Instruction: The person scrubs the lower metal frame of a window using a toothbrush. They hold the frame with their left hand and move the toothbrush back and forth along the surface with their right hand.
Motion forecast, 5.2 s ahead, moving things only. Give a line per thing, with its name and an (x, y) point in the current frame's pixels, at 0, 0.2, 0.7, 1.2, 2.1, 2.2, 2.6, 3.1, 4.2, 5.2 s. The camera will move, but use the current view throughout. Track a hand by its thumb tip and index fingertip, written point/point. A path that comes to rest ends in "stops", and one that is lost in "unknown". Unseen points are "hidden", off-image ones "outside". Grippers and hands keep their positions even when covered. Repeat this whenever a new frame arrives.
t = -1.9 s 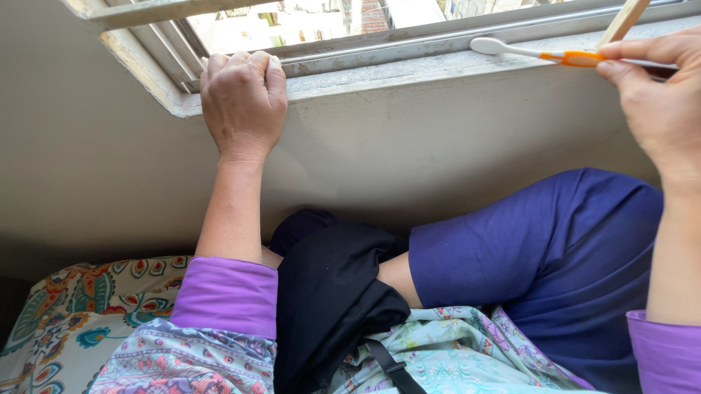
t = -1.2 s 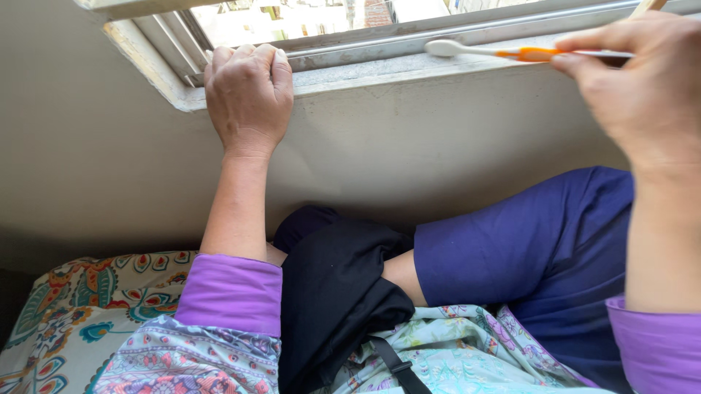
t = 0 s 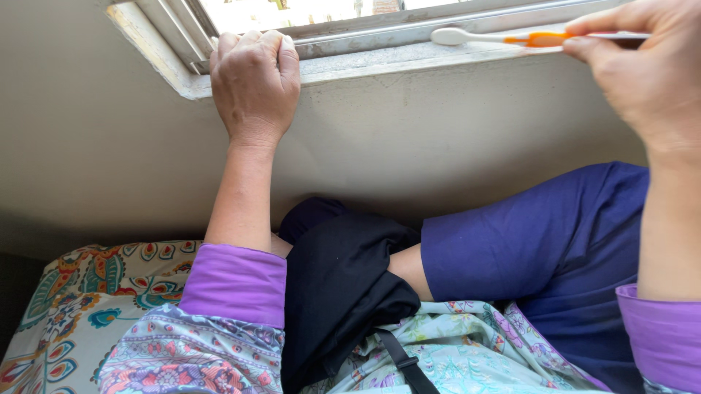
orange and white toothbrush: (539, 39) (458, 40) (514, 38) (435, 37) (448, 34) (421, 32) (497, 33) (415, 35) (391, 34) (419, 47)
right hand: (574, 41)/(575, 26) (491, 38)/(492, 22) (546, 38)/(548, 16) (463, 32)/(459, 11) (478, 31)/(477, 14) (447, 30)/(450, 13) (531, 33)/(533, 12) (437, 32)/(439, 17) (422, 30)/(420, 8) (449, 51)/(449, 28)

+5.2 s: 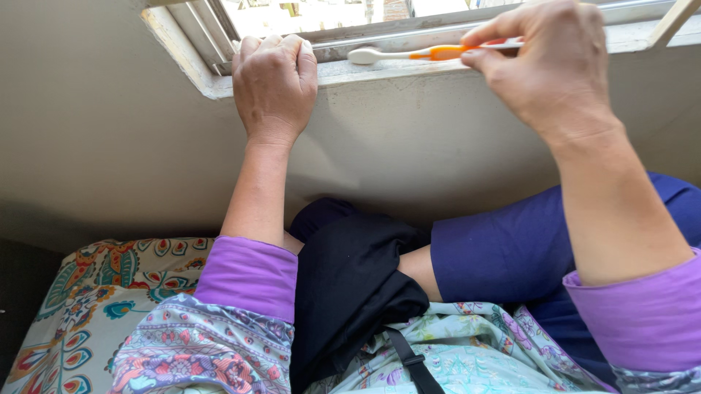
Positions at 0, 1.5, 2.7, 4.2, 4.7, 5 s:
orange and white toothbrush: (440, 53) (571, 45) (473, 50) (519, 33) (500, 35) (511, 26)
right hand: (469, 57)/(471, 34) (592, 47)/(600, 32) (511, 55)/(508, 39) (573, 57)/(565, 36) (534, 43)/(532, 23) (546, 44)/(547, 25)

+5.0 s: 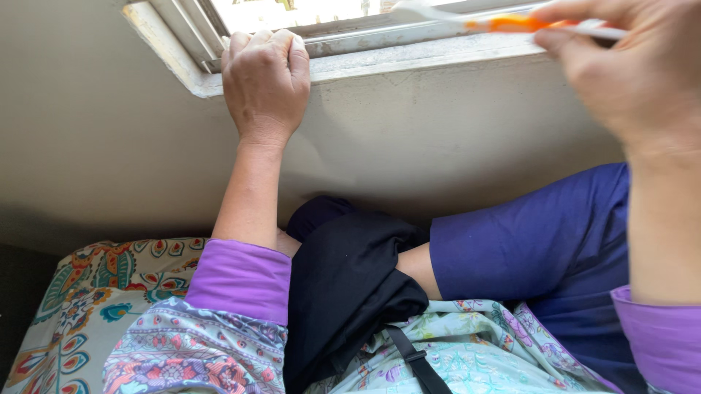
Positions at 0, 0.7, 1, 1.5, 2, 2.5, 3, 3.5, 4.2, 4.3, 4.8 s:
orange and white toothbrush: (508, 23) (565, 47) (536, 38) (537, 53) (445, 61) (560, 51) (426, 60) (565, 56) (471, 55) (518, 53) (448, 58)
right hand: (544, 41)/(544, 22) (596, 56)/(594, 42) (571, 54)/(568, 37) (572, 62)/(574, 49) (492, 72)/(485, 50) (594, 62)/(588, 49) (468, 67)/(460, 46) (605, 71)/(594, 59) (510, 65)/(507, 45) (556, 65)/(554, 48) (490, 71)/(483, 50)

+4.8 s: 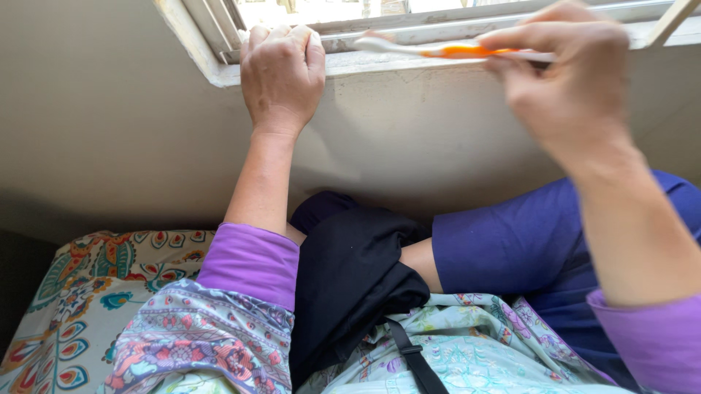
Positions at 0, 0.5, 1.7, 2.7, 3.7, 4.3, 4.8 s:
orange and white toothbrush: (456, 51) (493, 48) (472, 40) (481, 23) (454, 27) (467, 21) (496, 26)
left hand: (313, 34)/(309, 49) (311, 36)/(309, 49) (319, 47)/(314, 54) stops
right hand: (498, 65)/(492, 44) (533, 56)/(528, 38) (513, 48)/(509, 39) (495, 16)/(490, 13) (480, 21)/(470, 14) (493, 9)/(482, 8) (529, 12)/(520, 9)

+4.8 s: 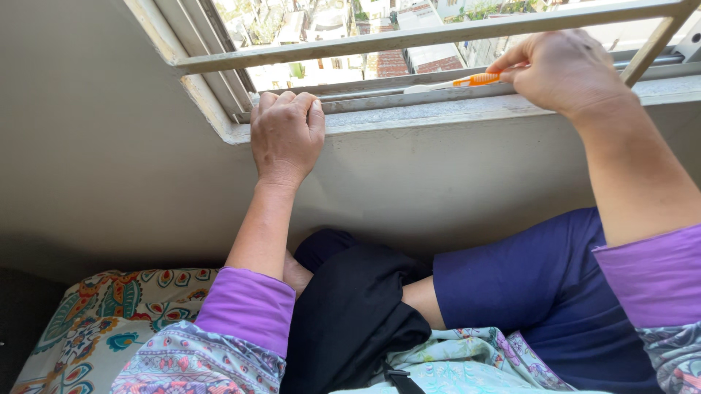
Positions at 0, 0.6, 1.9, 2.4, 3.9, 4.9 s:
orange and white toothbrush: (476, 80) (450, 78) (437, 108) (531, 107) (491, 110) (561, 91)
right hand: (505, 69)/(497, 66) (474, 72)/(464, 60) (464, 110)/(454, 92) (553, 106)/(542, 87) (533, 128)/(527, 106) (578, 107)/(571, 90)

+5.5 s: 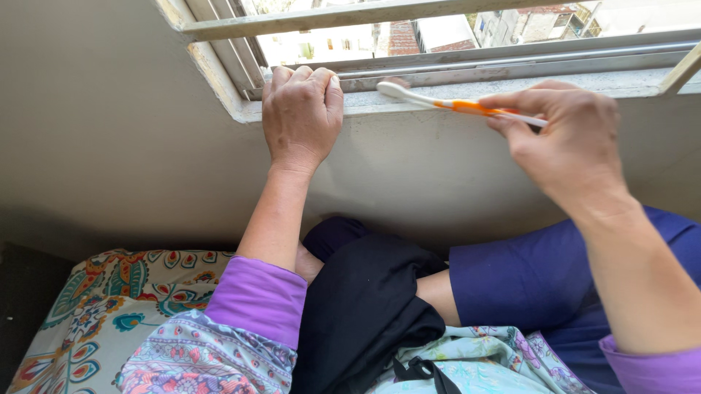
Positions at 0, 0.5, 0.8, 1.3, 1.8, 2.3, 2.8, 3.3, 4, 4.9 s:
orange and white toothbrush: (464, 106) (489, 109) (470, 106) (575, 97) (519, 99) (499, 95) (556, 95) (437, 89) (528, 91) (502, 97)
right hand: (493, 117)/(488, 95) (525, 127)/(515, 106) (507, 117)/(501, 98) (610, 101)/(598, 88) (559, 110)/(568, 95) (542, 108)/(556, 95) (587, 97)/(595, 90) (467, 90)/(475, 76) (561, 93)/(573, 85) (545, 110)/(556, 97)

